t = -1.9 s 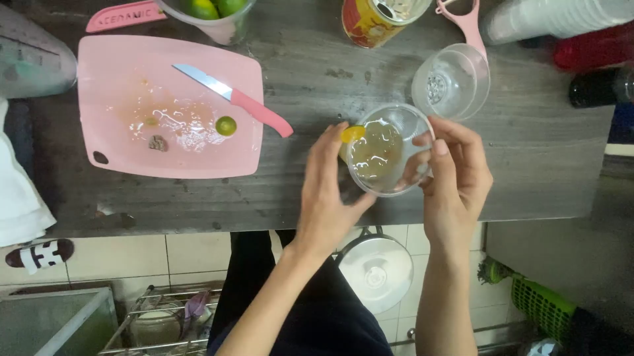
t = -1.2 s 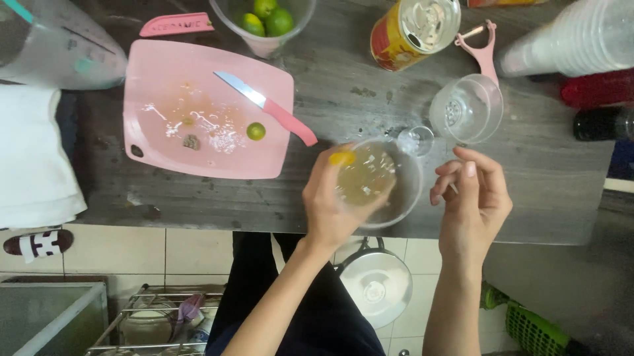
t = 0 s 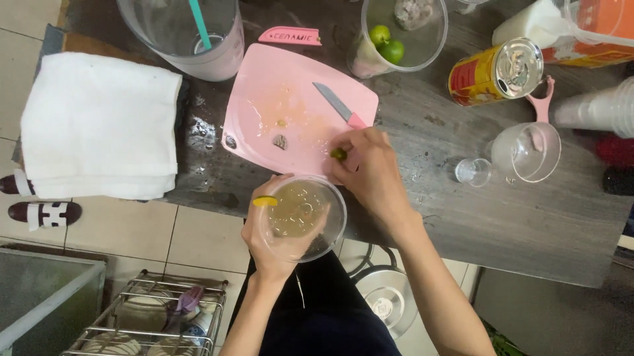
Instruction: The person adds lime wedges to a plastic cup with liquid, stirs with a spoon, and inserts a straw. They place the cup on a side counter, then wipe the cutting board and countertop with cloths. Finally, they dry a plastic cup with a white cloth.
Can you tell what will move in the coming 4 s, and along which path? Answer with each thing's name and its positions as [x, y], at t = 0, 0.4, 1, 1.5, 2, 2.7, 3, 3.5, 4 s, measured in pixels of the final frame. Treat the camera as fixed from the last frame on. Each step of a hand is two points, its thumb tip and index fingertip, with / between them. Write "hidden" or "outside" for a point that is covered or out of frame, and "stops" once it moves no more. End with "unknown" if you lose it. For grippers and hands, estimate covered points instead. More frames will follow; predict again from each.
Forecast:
clear plastic drink cup with citrus garnish: [302, 217] [308, 212] [318, 212] [322, 214] [327, 215] [324, 217] [325, 214] [268, 215] [215, 198]
small lime half: [339, 154] [368, 166] [307, 208] [312, 211] [317, 211] [311, 218] [312, 215] [255, 218] [193, 199]
long teal spoon: [199, 24] [199, 24] [199, 24] [199, 24] [199, 24] [199, 24] [199, 24] [199, 24] [290, 7]
left hand: [329, 202]/[288, 181] [331, 205]/[291, 188] [336, 206]/[297, 176] [348, 211]/[304, 180] [343, 210]/[312, 181] [344, 210]/[309, 182] [344, 207]/[310, 179] [300, 209]/[248, 177] [256, 196]/[191, 149]
right hand: [334, 164]/[336, 146] [367, 181]/[374, 161] [342, 214]/[343, 193] [360, 203]/[359, 183] [326, 208]/[332, 206] [356, 206]/[357, 198] [362, 236]/[355, 222] outside outside

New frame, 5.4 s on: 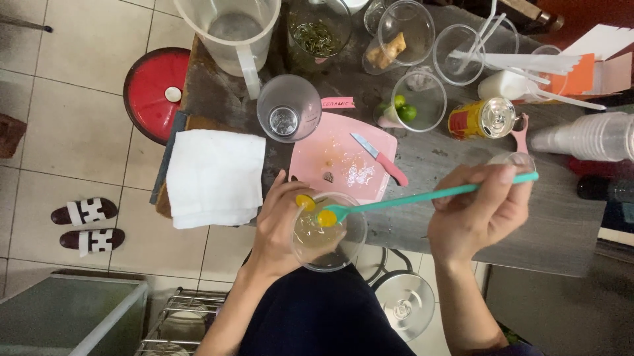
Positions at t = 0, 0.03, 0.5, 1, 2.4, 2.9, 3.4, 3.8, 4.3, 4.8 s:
clear plastic drink cup with citrus garnish: [327, 231] [327, 232] [329, 232] [332, 231] [321, 224] [322, 228] [333, 220] [361, 222] [383, 211] [393, 197]
small lime half: [327, 218] [327, 215] [328, 209] [328, 206] [317, 201] [320, 204] [332, 196] [359, 198] [377, 185] [385, 175]
long teal spoon: [432, 195] [433, 197] [431, 240] [423, 294] [343, 109] [311, 101] stops
left hand: [344, 228]/[315, 198] [344, 230]/[315, 199] [346, 233]/[318, 200] [348, 239]/[321, 199] [344, 227]/[307, 198] [347, 229]/[312, 199] [357, 225]/[325, 195] [381, 224]/[355, 191] [406, 209]/[372, 175] [415, 198]/[380, 164]
right hand: [506, 169]/[474, 183] [510, 173]/[477, 187] [497, 260]/[493, 257] [455, 314]/[449, 322] [378, 98]/[372, 101] [368, 110]/[383, 98] [393, 197]/[400, 189] [487, 157]/[498, 152] [518, 54]/[531, 44] [520, 40]/[555, 14]

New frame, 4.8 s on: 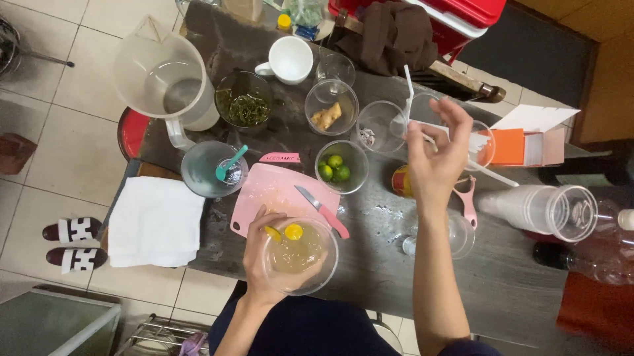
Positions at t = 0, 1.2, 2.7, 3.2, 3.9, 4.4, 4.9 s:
clear plastic drink cup with citrus garnish: [298, 255] [302, 252] [218, 252] [177, 223] [179, 249] [172, 250] [180, 244]
small lime half: [293, 232] [295, 230] [207, 235] [162, 211] hidden hidden [169, 239]
white bendy straw: [409, 101] [409, 101] [221, 307] [155, 268] [68, 310] [75, 333] [83, 335]
left hand: [325, 257]/[285, 223] [328, 253]/[289, 222] [253, 254]/[191, 233] [206, 227]/[142, 216] [211, 242]/[165, 243] [200, 248]/[164, 250] [202, 251]/[174, 250]
right hand: [415, 122]/[440, 103] [420, 115]/[423, 94] [216, 335]/[216, 322] [142, 278]/[144, 272] [64, 327]/[53, 327] [63, 343]/[53, 343] [77, 345]/[95, 337]

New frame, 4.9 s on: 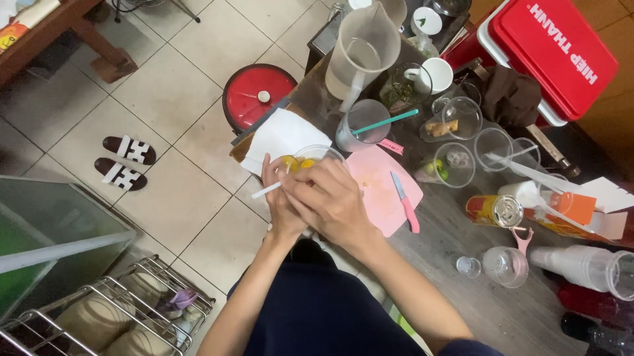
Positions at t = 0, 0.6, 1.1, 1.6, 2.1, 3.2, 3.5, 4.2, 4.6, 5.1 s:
clear plastic drink cup with citrus garnish: [313, 170] [304, 171] [241, 135] [188, 87] outside [315, 13] [328, 24] [339, 32] [343, 33] [336, 30]
small lime half: [307, 163] [300, 158] [237, 118] [182, 70] outside [319, 7] [331, 19] [341, 27] [344, 29] [337, 29]
white bendy straw: [271, 188] [265, 173] [198, 132] [145, 74] outside outside [329, 6] [343, 13] [347, 14] [340, 12]
left hand: [326, 183]/[306, 173] [324, 180]/[290, 156] [273, 147]/[232, 110] [210, 111]/[190, 74] [223, 26]/outside [255, 64]/[269, 47] [247, 74]/[267, 62] [248, 75]/[267, 65] [249, 76]/[268, 66] [280, 39]/[284, 38]
right hand: [281, 187]/[287, 191] [290, 194]/[300, 168] [267, 143]/[305, 89] [152, 103]/[191, 11] outside [305, 11]/[321, 9] [320, 23]/[336, 21] [331, 27]/[341, 28] [335, 28]/[344, 30] [327, 25]/[339, 28]

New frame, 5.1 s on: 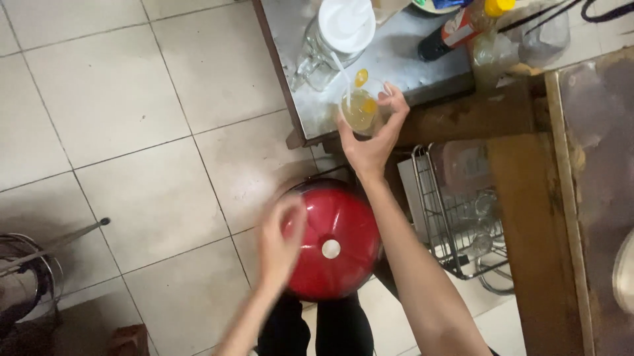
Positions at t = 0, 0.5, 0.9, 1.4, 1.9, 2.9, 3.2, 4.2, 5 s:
clear plastic drink cup with citrus garnish: [364, 108] [369, 107] [369, 99] [377, 77] [369, 78] [364, 73] [364, 73] [364, 73] [354, 72]
small lime half: [369, 107] [378, 103] [376, 99] [385, 79] [375, 81] [360, 82] [360, 82] hidden hidden
white bendy straw: [344, 76] [356, 71] [359, 57] [380, 31] [372, 30] [369, 27] [369, 27] [369, 27] [360, 25]
glass mug jar with white lid: [335, 42] [336, 36] [294, 23] outside [296, 0] outside outside outside outside
left hand: [304, 210]/[302, 200] [312, 73]/[307, 70] [276, 64]/[280, 64] [278, 48]/[281, 48] [299, 43]/[301, 47] [314, 35]/[317, 48] [326, 27]/[327, 42] [281, 76]/[284, 74] outside/[228, 353]
right hand: [339, 114]/[376, 105] [341, 110]/[386, 107] [347, 98]/[386, 95] [357, 72]/[393, 78] [349, 74]/[390, 73] outside/[398, 8] [419, 5]/[394, 15] [471, 40]/[469, 31] [334, 81]/[376, 38]

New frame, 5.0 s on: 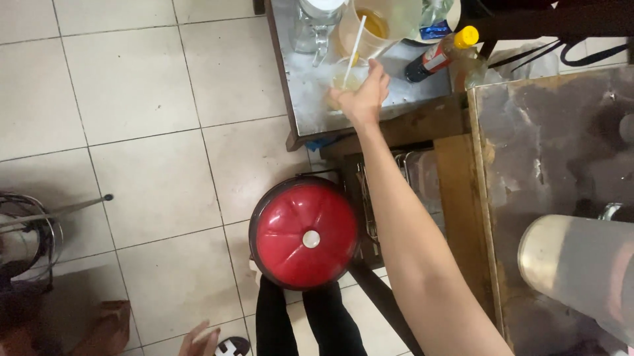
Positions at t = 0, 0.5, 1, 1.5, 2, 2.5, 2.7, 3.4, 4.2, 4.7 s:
clear plastic drink cup with citrus garnish: [348, 87] [352, 81] [350, 78] [352, 77] [351, 89] [355, 77] [373, 73] [373, 73] [373, 73] hidden
white bendy straw: [355, 49] [356, 48] [357, 45] [364, 43] [363, 54] [359, 41] [378, 37] [378, 37] [378, 37] hidden
right hand: [330, 93]/[369, 61] [328, 96]/[377, 58] [323, 94]/[377, 60] [325, 84]/[380, 65] [326, 83]/[380, 74] [329, 93]/[380, 59] [330, 92]/[393, 63] [376, 349]/[401, 303] outside outside

